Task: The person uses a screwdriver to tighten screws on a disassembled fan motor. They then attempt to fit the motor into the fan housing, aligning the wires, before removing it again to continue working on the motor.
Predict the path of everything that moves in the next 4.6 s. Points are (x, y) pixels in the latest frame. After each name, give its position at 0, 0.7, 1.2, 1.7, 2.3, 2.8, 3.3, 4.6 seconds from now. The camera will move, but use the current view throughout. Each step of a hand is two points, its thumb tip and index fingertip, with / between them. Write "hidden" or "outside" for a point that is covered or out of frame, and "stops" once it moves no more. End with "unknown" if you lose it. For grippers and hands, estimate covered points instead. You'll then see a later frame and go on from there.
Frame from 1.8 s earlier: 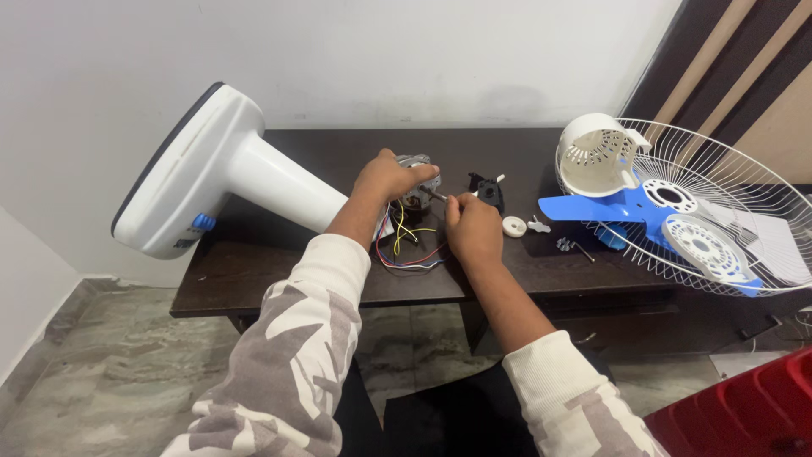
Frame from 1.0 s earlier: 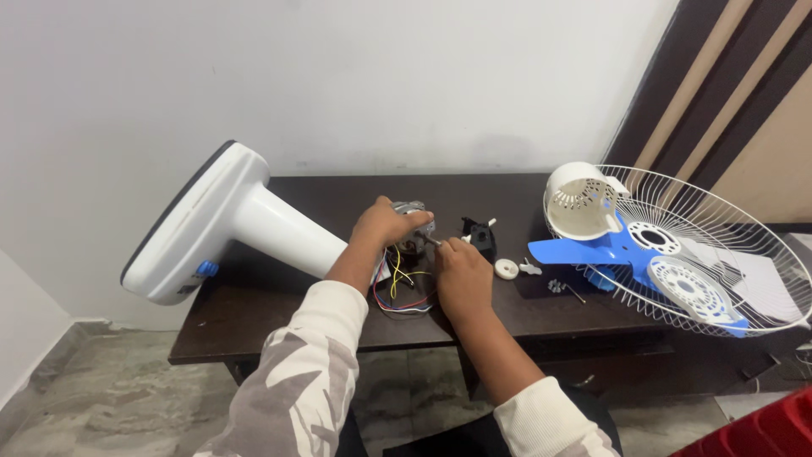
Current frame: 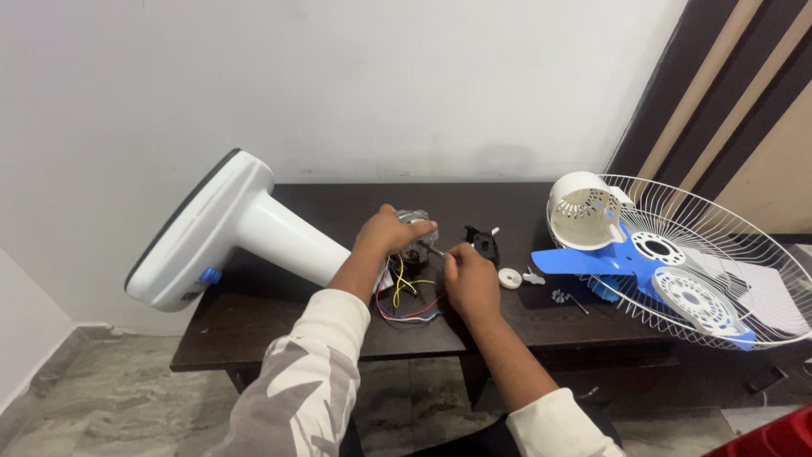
small thin screwdriver: (438, 251) (437, 254) hidden hidden (368, 443) (470, 256) (446, 246) (436, 243)
left hand: (433, 228)/(389, 214) (436, 230)/(392, 214) (445, 227)/(408, 210) (434, 239)/(395, 220) (432, 228)/(406, 226) (429, 222)/(394, 226) stops
right hand: (447, 255)/(450, 258) (453, 253)/(452, 244) (350, 420)/(345, 428) (361, 447)/(352, 430) (372, 436)/(367, 430) (475, 254)/(475, 251) (457, 240)/(460, 240) (448, 242)/(456, 241)

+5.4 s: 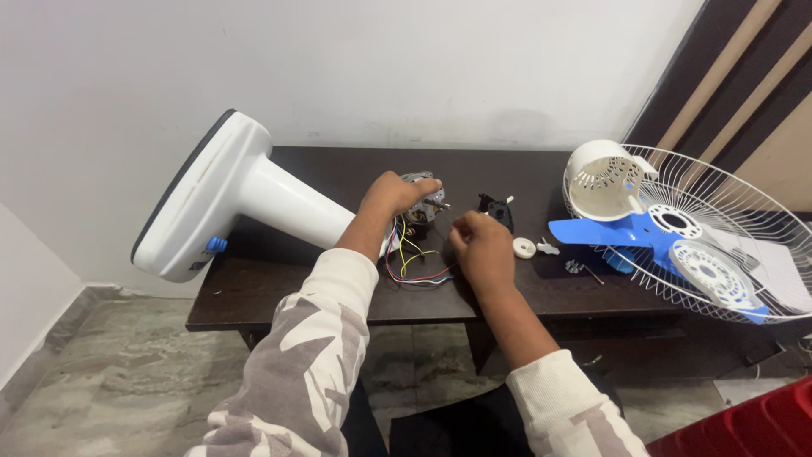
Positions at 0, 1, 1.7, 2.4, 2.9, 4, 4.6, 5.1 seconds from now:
left hand: (438, 187)/(401, 194) (441, 189)/(402, 195) (440, 194)/(393, 182) stops

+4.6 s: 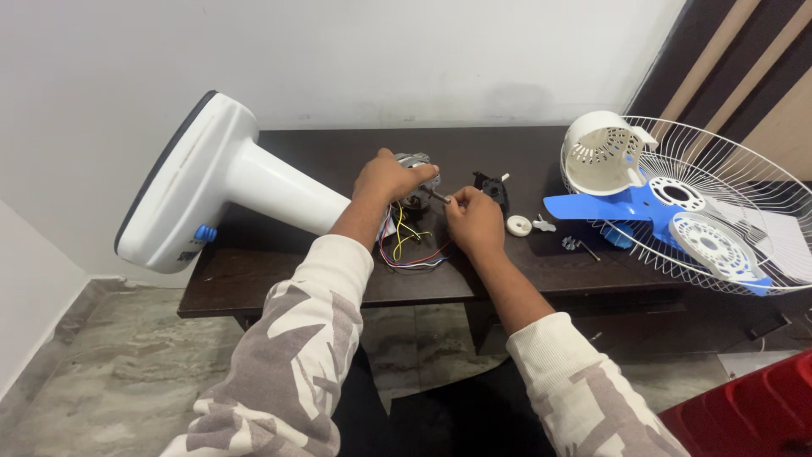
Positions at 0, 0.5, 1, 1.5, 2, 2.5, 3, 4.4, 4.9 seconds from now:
left hand: (436, 172)/(386, 161) (436, 168)/(386, 159) (434, 165)/(395, 173) (435, 164)/(397, 174) (438, 166)/(398, 172) (438, 169)/(402, 173) (439, 170)/(395, 166) stops

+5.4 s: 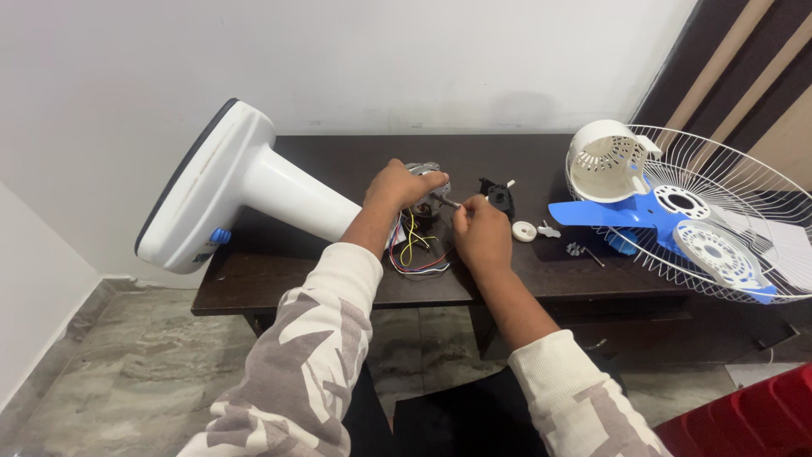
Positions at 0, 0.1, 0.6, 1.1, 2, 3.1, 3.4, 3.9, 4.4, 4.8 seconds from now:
right hand: (459, 207)/(465, 210) (461, 209)/(465, 209) (454, 211)/(460, 212) (459, 207)/(464, 214) (453, 212)/(461, 214) (460, 216)/(453, 227) (456, 218)/(452, 225) (455, 213)/(459, 213) (458, 209)/(461, 219) (448, 222)/(455, 221)

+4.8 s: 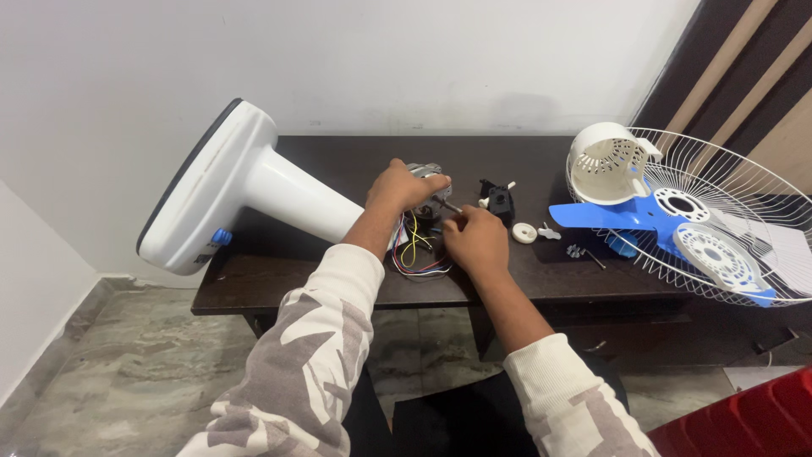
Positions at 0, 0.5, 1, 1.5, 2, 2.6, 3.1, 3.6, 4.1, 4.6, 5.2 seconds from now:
right hand: (449, 224)/(456, 223) (461, 214)/(461, 217) (462, 213)/(458, 219) (462, 211)/(459, 220) (464, 211)/(463, 219) (453, 216)/(459, 214) (456, 213)/(463, 210) (456, 219)/(457, 214) (455, 219)/(461, 216) (465, 206)/(472, 213) (453, 221)/(463, 221)

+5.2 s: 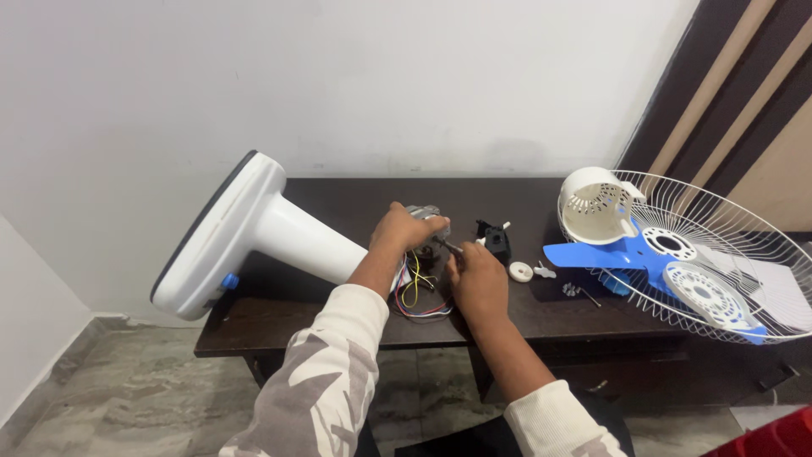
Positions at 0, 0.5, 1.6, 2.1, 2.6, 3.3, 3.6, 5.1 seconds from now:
left hand: (447, 223)/(396, 213) (448, 224)/(401, 214) (444, 225)/(398, 220) (435, 216)/(399, 229) stops
right hand: (451, 258)/(461, 258) (453, 256)/(457, 258) (442, 277)/(444, 272) (458, 255)/(463, 256) (473, 244)/(474, 247) (468, 245)/(471, 243) (465, 247)/(467, 246) (463, 251)/(455, 238)

